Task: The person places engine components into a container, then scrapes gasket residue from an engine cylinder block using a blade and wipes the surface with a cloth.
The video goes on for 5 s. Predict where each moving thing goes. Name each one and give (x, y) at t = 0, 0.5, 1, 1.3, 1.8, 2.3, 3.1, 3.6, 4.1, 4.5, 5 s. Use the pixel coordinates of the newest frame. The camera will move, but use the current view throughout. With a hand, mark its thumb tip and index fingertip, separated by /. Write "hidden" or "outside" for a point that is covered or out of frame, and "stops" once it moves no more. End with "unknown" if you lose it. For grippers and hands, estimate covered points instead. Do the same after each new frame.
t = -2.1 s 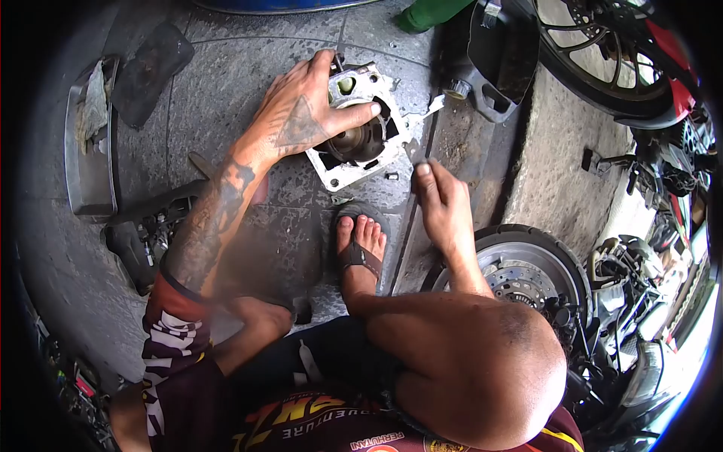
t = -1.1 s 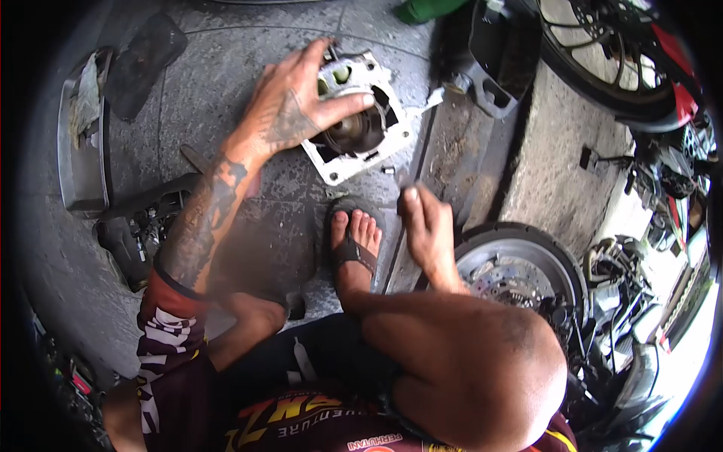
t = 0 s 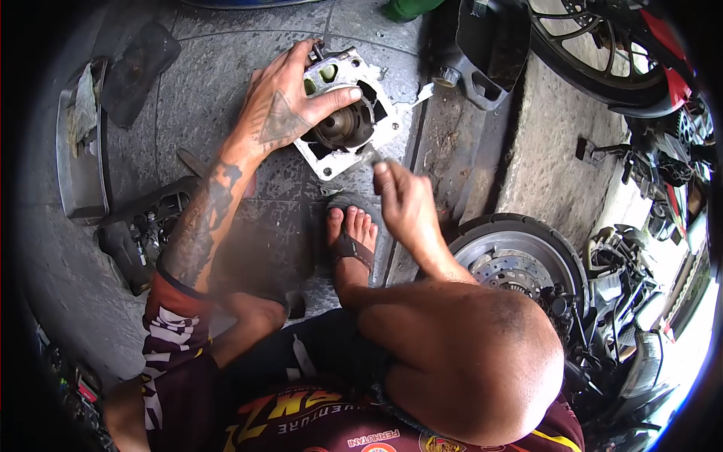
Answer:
silver engine cylinder block: (343, 114) (346, 111) (352, 107) (354, 107) (354, 107) (352, 106) (358, 102) (364, 92) stops
flat metal scraper blade: (373, 157) (397, 131) (372, 156) (396, 127) (382, 148) (398, 130) (384, 149) (425, 154) (390, 148) (404, 130) (411, 131)
left hand: (350, 94)/(314, 49) (359, 92)/(314, 51) (353, 87)/(299, 51) (350, 87)/(300, 56) (348, 85)/(299, 54) (349, 84)/(298, 55) (360, 81)/(295, 60) (367, 71)/(296, 68) stops
right hand: (381, 164)/(381, 176) (401, 142)/(399, 158) (380, 165)/(382, 180) (403, 137)/(404, 154) (388, 157)/(389, 171) (403, 139)/(401, 156) (389, 160)/(390, 177) (428, 164)/(417, 183) (394, 160)/(391, 176) (410, 140)/(404, 159) (414, 138)/(404, 159)

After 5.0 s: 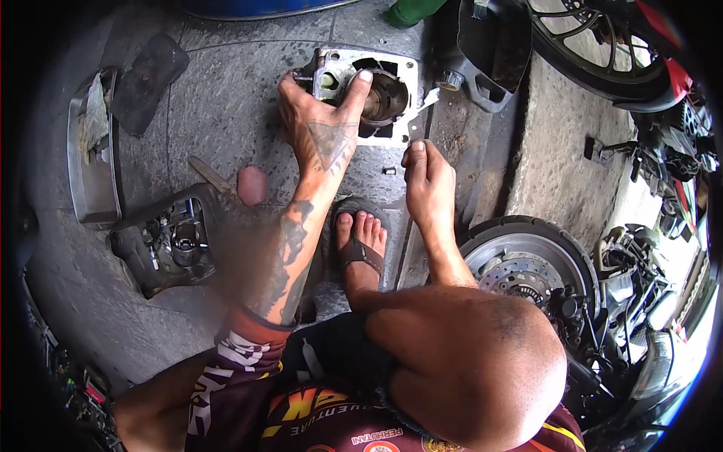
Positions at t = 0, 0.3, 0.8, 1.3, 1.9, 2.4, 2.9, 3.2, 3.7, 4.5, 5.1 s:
silver engine cylinder block: (367, 97) (369, 96) (371, 99) (371, 98) (372, 100) (373, 98) (376, 97) (374, 96) (375, 98) (387, 99) (385, 100)
flat metal scraper blade: (416, 134) (405, 136) (388, 139) (407, 142) (399, 146) (415, 135) (383, 145) (381, 142) (376, 146) (393, 150) (391, 149)
left hand: (368, 79)/(302, 81) (375, 93)/(299, 99) (343, 84)/(299, 74) (344, 85)/(301, 74) (345, 86)/(303, 74) (345, 86)/(301, 74) (346, 87)/(302, 78) (344, 86)/(300, 77) (348, 84)/(303, 72) (388, 73)/(375, 45) (384, 73)/(367, 49)

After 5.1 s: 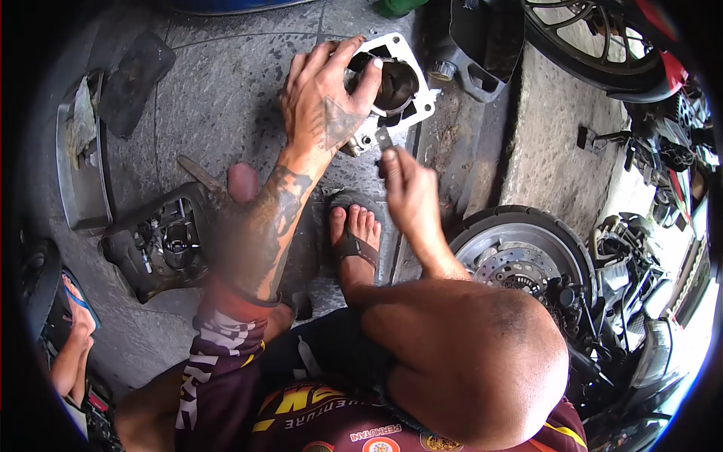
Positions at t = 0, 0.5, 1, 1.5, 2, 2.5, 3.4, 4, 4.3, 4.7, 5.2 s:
flat metal scraper blade: (384, 140) (407, 134) (403, 130) (394, 130) (402, 123) (401, 130) (395, 133) (385, 139) (391, 128) (385, 134) (386, 137)
left hand: (376, 63)/(358, 39) (374, 64)/(358, 39) (372, 64)/(357, 39) (372, 62)/(358, 39) (377, 61)/(363, 39) (377, 63)/(362, 40) (380, 62)/(365, 40) (379, 66)/(363, 42) (380, 62)/(365, 41) (381, 62)/(364, 40) (392, 68)/(366, 40)
right hand: (390, 151)/(387, 166) (407, 144)/(403, 158) (403, 142)/(400, 159) (397, 144)/(396, 161) (405, 135)/(405, 152) (405, 143)/(401, 159) (396, 147)/(396, 163) (389, 149)/(385, 173) (396, 141)/(396, 155) (390, 139)/(397, 171) (393, 149)/(391, 168)

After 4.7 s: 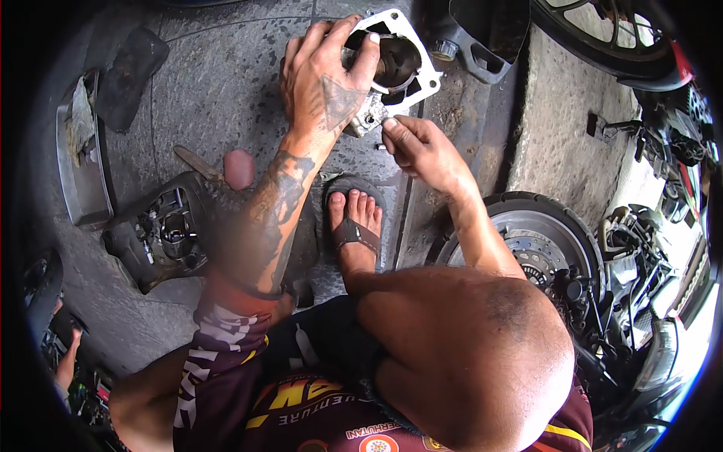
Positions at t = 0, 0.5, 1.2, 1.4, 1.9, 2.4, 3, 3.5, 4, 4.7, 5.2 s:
silver engine cylinder block: (381, 71) (382, 69) (383, 68) (381, 67) (346, 67) (343, 52) (357, 56) (357, 57) (364, 58) stops
flat metal scraper blade: (381, 115) (382, 118) (370, 155) (412, 160) (411, 106) (392, 115) (404, 104) (389, 105) (413, 92) (420, 95) (392, 99)
left hand: (372, 39)/(354, 18) (384, 45)/(356, 18) (381, 36)/(346, 15) (384, 43)/(340, 22) (323, 71)/(288, 62) (332, 50)/(290, 54) (354, 50)/(296, 27) (325, 35)/(317, 26) (316, 55)/(302, 47) (323, 56)/(298, 52) (320, 57)/(292, 56)
right hand: (386, 120)/(394, 154) (389, 131)/(388, 150) (371, 164)/(367, 171) (439, 131)/(414, 140) (427, 93)/(406, 99) (397, 121)/(398, 131) (410, 115)/(398, 134) (387, 116)/(380, 139) (417, 100)/(407, 128) (428, 105)/(421, 122) (402, 116)/(399, 136)

